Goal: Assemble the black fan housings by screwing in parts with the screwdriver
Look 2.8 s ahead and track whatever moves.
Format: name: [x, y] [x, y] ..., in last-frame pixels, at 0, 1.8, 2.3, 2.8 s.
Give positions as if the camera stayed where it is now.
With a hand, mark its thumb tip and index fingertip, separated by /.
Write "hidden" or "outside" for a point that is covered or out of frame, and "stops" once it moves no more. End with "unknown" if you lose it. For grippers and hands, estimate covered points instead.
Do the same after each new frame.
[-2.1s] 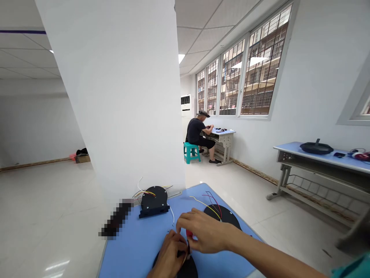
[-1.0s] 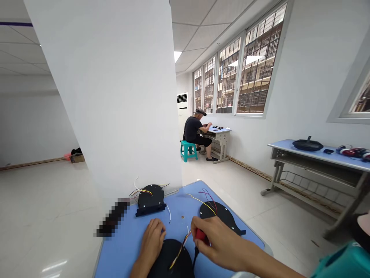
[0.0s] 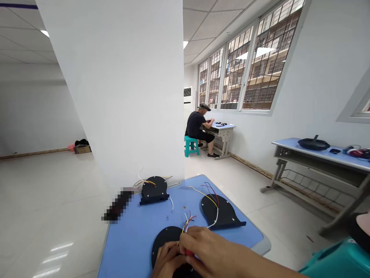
red-handled screwdriver: [188, 254] hidden [191, 253] [199, 234]
left hand: outside/[194, 259] [192, 273]/[197, 263] [194, 269]/[198, 263] [195, 272]/[195, 265]
right hand: [191, 259]/[184, 258] [185, 252]/[183, 250] [194, 261]/[186, 257] [200, 235]/[194, 238]

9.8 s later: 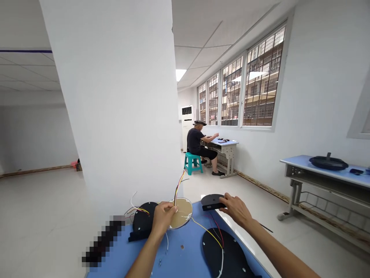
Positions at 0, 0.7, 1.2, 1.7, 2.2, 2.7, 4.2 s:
red-handled screwdriver: [257, 223] hidden hidden hidden outside outside outside
black fan housing cover: [213, 202] [201, 209] [203, 217] stops
black fan housing with wires: [224, 255] [224, 255] [222, 262] [240, 271] outside outside hidden
left hand: [176, 205]/[177, 210] [184, 202]/[183, 205] [188, 225]/[187, 219] [201, 248]/[201, 229] outside/[184, 268] outside unknown
right hand: [222, 206]/[221, 204] [213, 215]/[213, 217] [227, 256]/[224, 258] [241, 258]/[242, 262] outside [160, 263]/[158, 264] outside

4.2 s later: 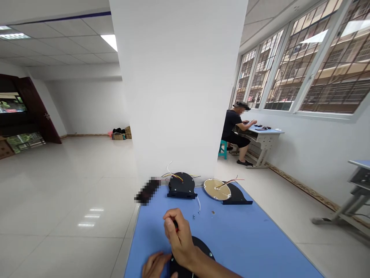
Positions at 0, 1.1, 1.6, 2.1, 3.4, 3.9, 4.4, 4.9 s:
red-handled screwdriver: [175, 228] [166, 242] [167, 235] [183, 232] [220, 233] [212, 238] [213, 238] [215, 237]
right hand: [167, 218]/[163, 222] [163, 254]/[159, 245] [162, 253]/[159, 244] [187, 230]/[178, 228] [219, 230]/[213, 231] [202, 230]/[206, 226] [211, 235]/[207, 230] [209, 232]/[204, 228]

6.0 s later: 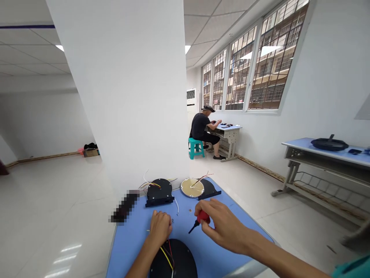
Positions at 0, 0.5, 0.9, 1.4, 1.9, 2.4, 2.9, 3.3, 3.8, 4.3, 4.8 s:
red-handled screwdriver: [200, 219] [199, 258] [196, 259] [197, 261] [197, 260] [196, 269] hidden hidden hidden [193, 274] [193, 275]
black fan housing with wires: [173, 261] [175, 265] stops
left hand: [169, 224]/[172, 227] outside/[191, 275] outside outside outside outside outside outside outside outside outside
right hand: [207, 222]/[200, 222] [206, 266]/[194, 263] [204, 267]/[194, 265] [203, 269]/[192, 267] [203, 268]/[193, 265] [203, 275]/[193, 274] [195, 273]/[196, 274] outside [191, 275]/[190, 274] [193, 274]/[190, 276] [201, 267]/[192, 273]

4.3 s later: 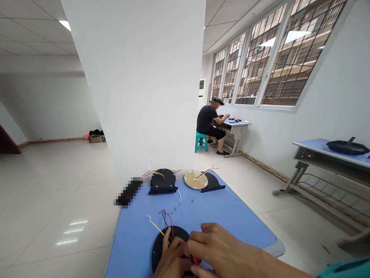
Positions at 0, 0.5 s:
left hand: outside/[195, 273] [191, 273]/[194, 271]
right hand: [196, 261]/[193, 263] [204, 255]/[195, 260]

